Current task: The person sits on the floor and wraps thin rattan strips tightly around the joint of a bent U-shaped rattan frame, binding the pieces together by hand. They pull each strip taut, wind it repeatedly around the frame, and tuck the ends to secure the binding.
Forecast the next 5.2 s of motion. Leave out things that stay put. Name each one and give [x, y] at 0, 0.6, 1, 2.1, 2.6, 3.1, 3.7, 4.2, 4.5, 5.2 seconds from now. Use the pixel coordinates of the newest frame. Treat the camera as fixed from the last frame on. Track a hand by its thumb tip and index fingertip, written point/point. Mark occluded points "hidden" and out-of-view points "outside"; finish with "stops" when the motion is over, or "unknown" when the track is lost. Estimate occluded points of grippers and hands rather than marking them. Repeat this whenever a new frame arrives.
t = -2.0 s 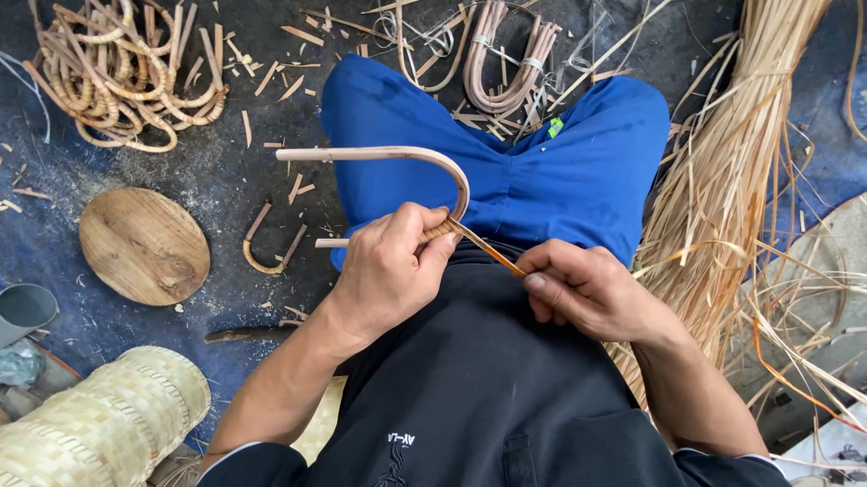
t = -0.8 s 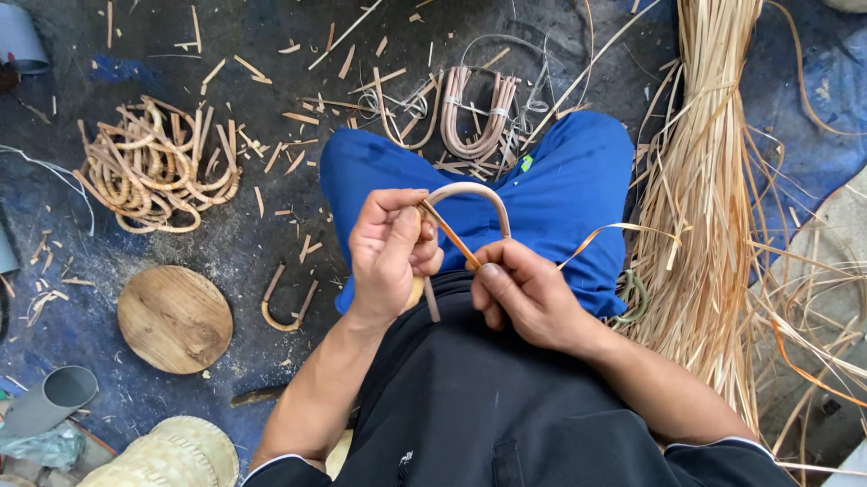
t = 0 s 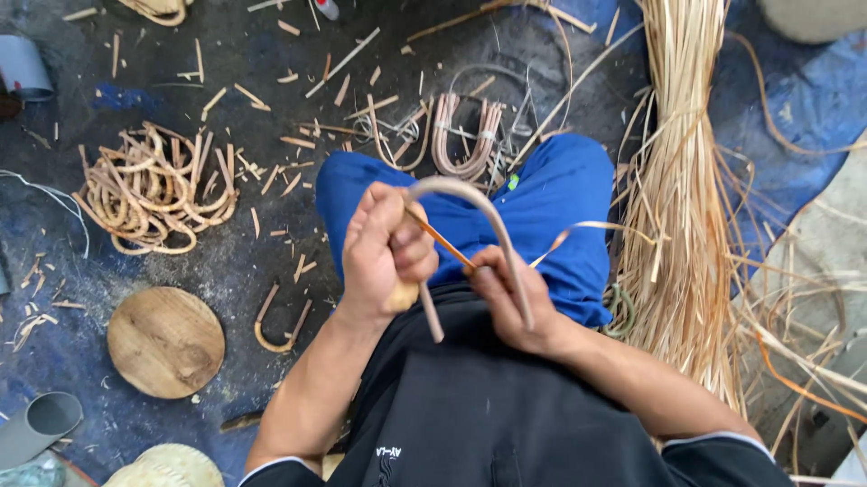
U-shaped rattan frame: [450, 185] [513, 247] [457, 150] [485, 201] [468, 171] [474, 171] [478, 164] [465, 149] [470, 175] [464, 189]
thin orange rattan strip: [447, 243] [481, 197] [475, 212] [457, 155] [459, 218] [483, 237] [470, 220] [453, 202] [449, 202] [467, 194]
left hand: [390, 199]/[395, 209] [468, 243]/[466, 233] [440, 201]/[433, 180] [449, 212]/[442, 210] [438, 195]/[436, 179] [462, 212]/[459, 196] [428, 180]/[434, 167] [408, 166]/[413, 151] [417, 179]/[422, 167] [453, 190]/[454, 179]
right hand: [479, 275]/[470, 268] [485, 140]/[493, 128] [512, 262]/[518, 245] [462, 113]/[462, 108] [478, 269]/[464, 247] [507, 273]/[498, 274] [490, 259]/[485, 266] [477, 241]/[473, 244] [483, 206]/[474, 209] [497, 213]/[521, 199]

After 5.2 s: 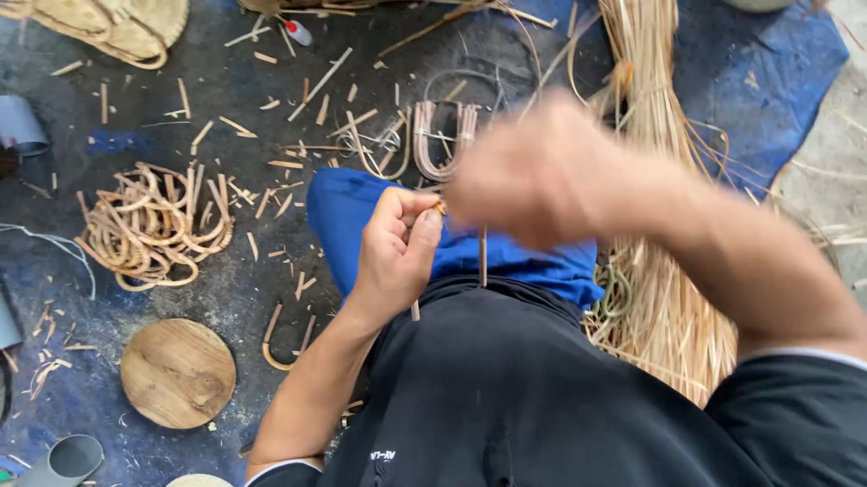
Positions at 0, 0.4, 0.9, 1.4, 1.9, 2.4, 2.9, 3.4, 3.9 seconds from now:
U-shaped rattan frame: [444, 211] [452, 174] [466, 199] [453, 182] [466, 190] [461, 198] [469, 211] [477, 225] [477, 219]
thin orange rattan strip: [440, 207] [452, 221] [444, 205] [455, 214] [462, 232] [454, 226] [437, 217] [451, 230] [471, 228]
left hand: [434, 213]/[435, 204] [408, 193]/[413, 179] [425, 210]/[432, 200] [423, 198]/[427, 183] [428, 205]/[438, 188] [411, 207]/[423, 193] [424, 222]/[436, 206] [439, 230]/[446, 224] [449, 228]/[463, 214]
right hand: [469, 221]/[487, 205] [483, 274]/[470, 283] [479, 197]/[476, 210] [484, 258]/[484, 246] [478, 271]/[465, 274] [477, 256]/[466, 259] [461, 208]/[454, 209] [462, 218]/[456, 220] [493, 265]/[489, 249]

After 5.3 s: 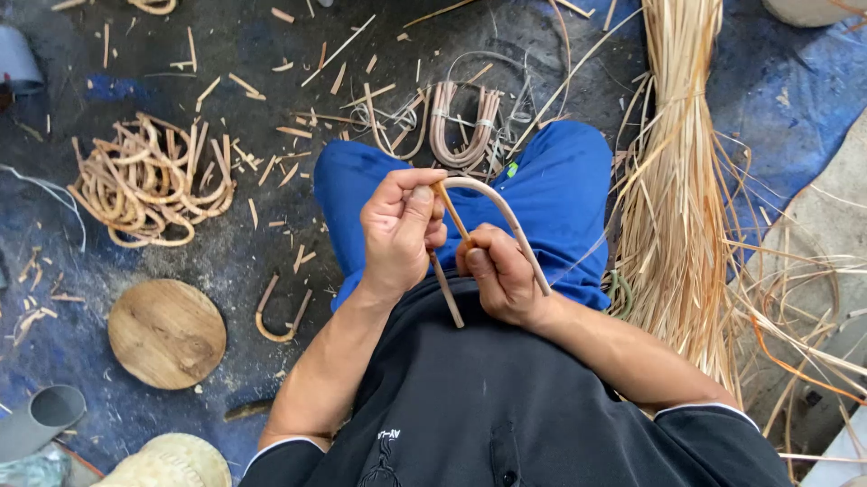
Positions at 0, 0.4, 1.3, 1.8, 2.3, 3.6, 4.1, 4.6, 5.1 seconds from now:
U-shaped rattan frame: [463, 183] [455, 192] [467, 196] [459, 217] [456, 217] [459, 210] [439, 186] [460, 219] [441, 206]
thin orange rattan strip: [454, 214] [460, 213] [458, 205] [472, 219] [446, 236] [446, 189] [430, 220] [443, 184] [430, 244]
left hand: [424, 189]/[436, 179] [422, 197]/[435, 186] [442, 202]/[448, 190] [433, 218]/[444, 206] [433, 222]/[438, 206] [433, 215]/[437, 203] [412, 198]/[412, 183] [437, 227]/[439, 214] [412, 209]/[416, 193]
right hand: [473, 241]/[465, 242] [489, 233]/[477, 236] [469, 244]/[471, 226] [480, 222]/[479, 219] [457, 254]/[461, 258] [449, 174]/[446, 178] [458, 274]/[453, 256] [447, 163]/[452, 162] [471, 313]/[441, 278]

